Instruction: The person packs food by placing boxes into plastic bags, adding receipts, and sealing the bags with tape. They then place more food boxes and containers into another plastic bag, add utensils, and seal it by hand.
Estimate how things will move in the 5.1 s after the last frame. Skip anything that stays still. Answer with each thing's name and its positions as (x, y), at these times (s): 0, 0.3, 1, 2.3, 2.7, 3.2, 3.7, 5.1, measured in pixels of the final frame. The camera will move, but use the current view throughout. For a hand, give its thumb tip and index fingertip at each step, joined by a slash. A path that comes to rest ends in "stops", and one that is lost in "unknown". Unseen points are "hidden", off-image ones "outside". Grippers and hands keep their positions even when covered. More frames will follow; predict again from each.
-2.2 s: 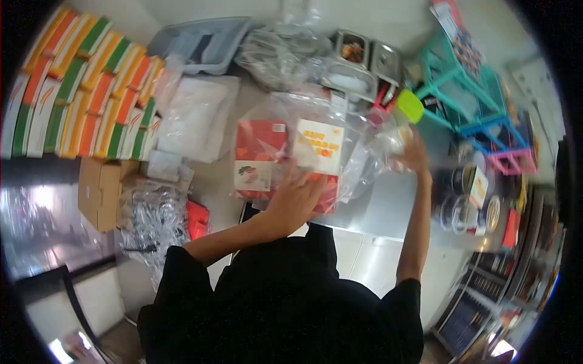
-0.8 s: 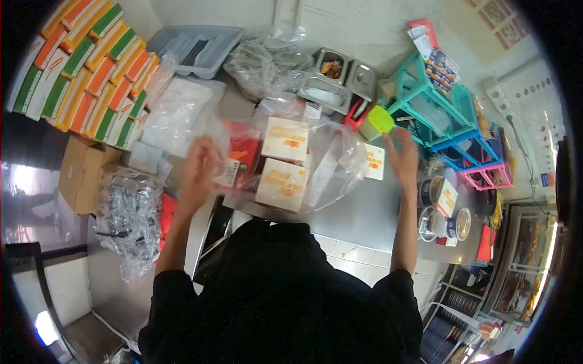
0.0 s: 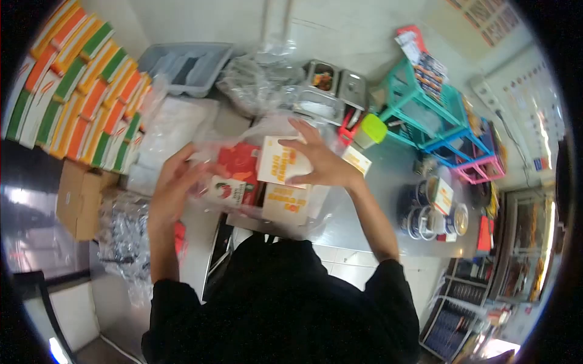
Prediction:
clear plastic bag with food boxes: (264, 177) (287, 168) (254, 174) (274, 176) (283, 178) (263, 175) (254, 180) (274, 185)
white and yellow food box: (283, 161) (289, 151) (289, 151) (293, 148) (293, 152) (281, 151) (269, 146) (279, 161)
white and yellow food box: (356, 161) (351, 163) (272, 193) (286, 202) (298, 195) hidden hidden (291, 206)
left hand: (204, 165)/(210, 145) (211, 158)/(220, 142) (201, 170)/(213, 148) (265, 200)/(270, 188) (266, 215)/(261, 181) (259, 223)/(266, 204) (287, 191)/(284, 176) (274, 199)/(266, 179)
right hand: (309, 176)/(298, 142) (354, 179)/(363, 155) (286, 228)/(283, 178) (275, 202)/(280, 164) (269, 189)/(275, 178) (263, 190)/(268, 174) (248, 192)/(245, 181) (262, 225)/(268, 200)

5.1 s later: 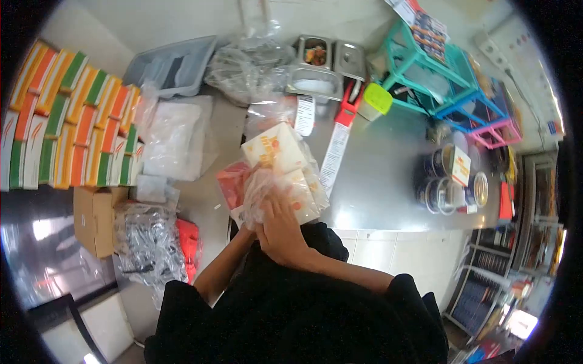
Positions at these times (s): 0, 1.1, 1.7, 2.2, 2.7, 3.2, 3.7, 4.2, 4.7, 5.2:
clear plastic bag with food boxes: (273, 177) (284, 175) (288, 189) (317, 186) (250, 198) (240, 176) (246, 175) (246, 177) (244, 177) (234, 178)
white and yellow food box: (274, 151) (281, 147) hidden hidden (269, 220) (264, 204) (260, 209) (259, 210) (260, 210) (258, 219)
white and yellow food box: (293, 197) (301, 195) hidden hidden (222, 166) (216, 171) (214, 173) stops
thin white zip tie: hidden hidden hidden hidden hidden hidden hidden hidden (328, 72) (250, 196)
left hand: (277, 191)/(266, 170) (291, 180)/(285, 154) (251, 15)/outside (259, 188)/(269, 142) (248, 207)/(244, 190) (231, 191)/(235, 201) (231, 201)/(232, 198) (237, 195)/(229, 201) (235, 194)/(230, 201) (226, 199)/(233, 211)
right hand: (264, 222)/(266, 196) (278, 220)/(289, 188) (365, 224)/(399, 223) (371, 214)/(368, 235) (256, 195)/(241, 184) (281, 174)/(280, 170) (308, 82)/(310, 81) (314, 83)/(314, 81) (326, 71)/(326, 69) (238, 194)/(242, 196)

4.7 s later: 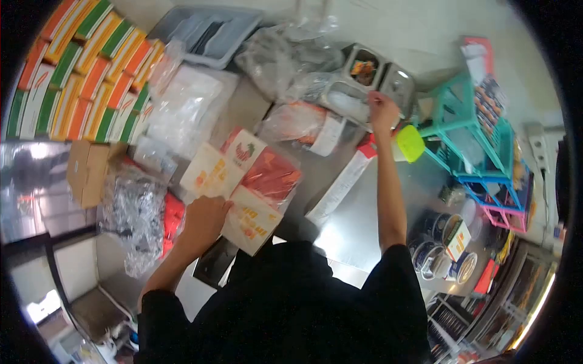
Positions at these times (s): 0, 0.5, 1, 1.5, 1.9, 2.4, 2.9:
clear plastic bag with food boxes: (242, 189) (231, 189) (226, 186) (227, 185) (229, 185) (243, 189) (249, 195)
thin white zip tie: (372, 100) (242, 215) (223, 199) (217, 199) (219, 199) (239, 185) hidden
left hand: (228, 205)/(221, 209) (217, 209)/(221, 221) (216, 201)/(216, 199) (215, 200)/(215, 198) (217, 202)/(217, 199) (231, 204)/(226, 199) (238, 206)/(220, 193)
right hand: (369, 97)/(370, 95) (229, 209)/(233, 211) (229, 203)/(228, 195) (226, 211)/(221, 199) (226, 205)/(222, 195) (269, 181)/(269, 175) (322, 228)/(336, 212)

